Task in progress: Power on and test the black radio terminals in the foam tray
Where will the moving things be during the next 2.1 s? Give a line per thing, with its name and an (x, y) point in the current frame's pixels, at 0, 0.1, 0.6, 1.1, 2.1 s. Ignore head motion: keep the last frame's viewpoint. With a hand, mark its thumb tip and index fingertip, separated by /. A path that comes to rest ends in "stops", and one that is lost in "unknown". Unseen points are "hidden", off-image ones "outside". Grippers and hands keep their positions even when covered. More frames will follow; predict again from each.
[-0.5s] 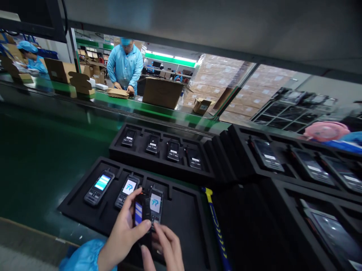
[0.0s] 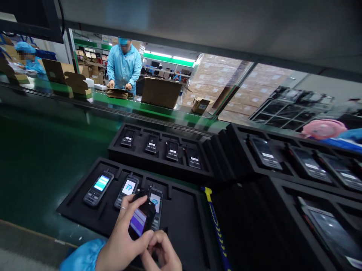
left hand: (146, 230)/(144, 200) (146, 232)/(146, 201) (142, 215)/(137, 187) (144, 218)/(140, 190) unknown

